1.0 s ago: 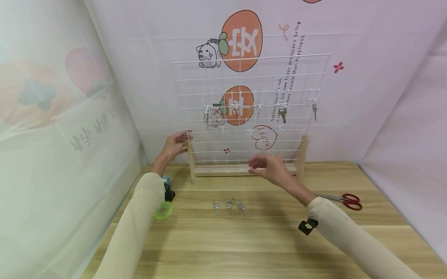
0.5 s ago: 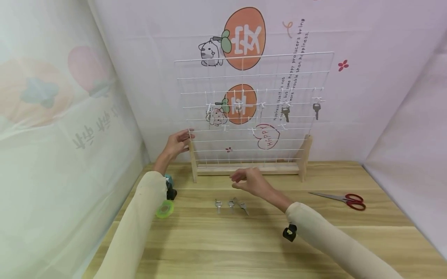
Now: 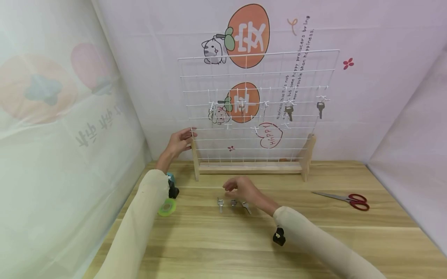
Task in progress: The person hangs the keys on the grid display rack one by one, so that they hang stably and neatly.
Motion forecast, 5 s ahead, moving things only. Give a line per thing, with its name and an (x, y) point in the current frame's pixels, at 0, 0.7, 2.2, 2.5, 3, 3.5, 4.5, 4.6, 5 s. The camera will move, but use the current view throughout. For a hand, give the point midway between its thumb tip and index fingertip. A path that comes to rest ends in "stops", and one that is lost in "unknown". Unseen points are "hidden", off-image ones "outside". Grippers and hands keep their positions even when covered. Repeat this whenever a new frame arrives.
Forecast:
silver key with ring: (221, 204) (221, 206) (224, 181) (225, 170) (228, 147) (227, 137) stops
right hand: (229, 191) (222, 200) (228, 176) (230, 164) (232, 140) (232, 131) (238, 147) (238, 153) (240, 170)

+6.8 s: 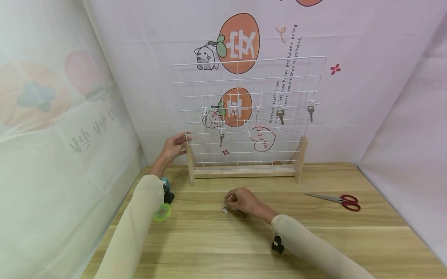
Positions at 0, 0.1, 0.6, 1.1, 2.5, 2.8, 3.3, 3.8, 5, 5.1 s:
silver key with ring: (225, 210) (225, 210) (227, 211) (230, 196) (251, 142) stops
right hand: (230, 202) (229, 203) (229, 202) (234, 190) (257, 136) (258, 136) (259, 145) (256, 161) (243, 201) (242, 203)

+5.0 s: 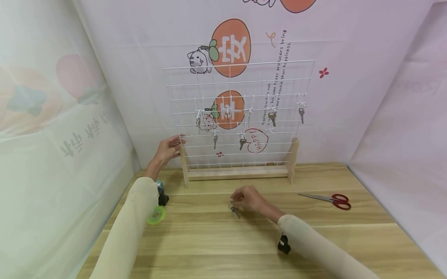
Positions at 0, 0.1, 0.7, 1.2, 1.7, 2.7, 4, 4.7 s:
silver key with ring: (235, 210) (234, 210) (233, 209) (236, 209) (241, 211) (253, 192) (273, 152) (274, 141)
right hand: (236, 202) (236, 204) (236, 206) (238, 204) (242, 203) (257, 186) (281, 144) (281, 133)

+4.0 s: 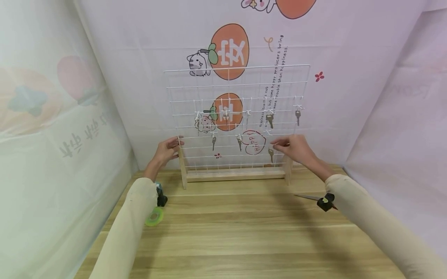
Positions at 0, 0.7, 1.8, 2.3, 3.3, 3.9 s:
silver key with ring: (271, 153) (271, 142) stops
right hand: (278, 146) (278, 135) (275, 136) (275, 136) (276, 135) (281, 141)

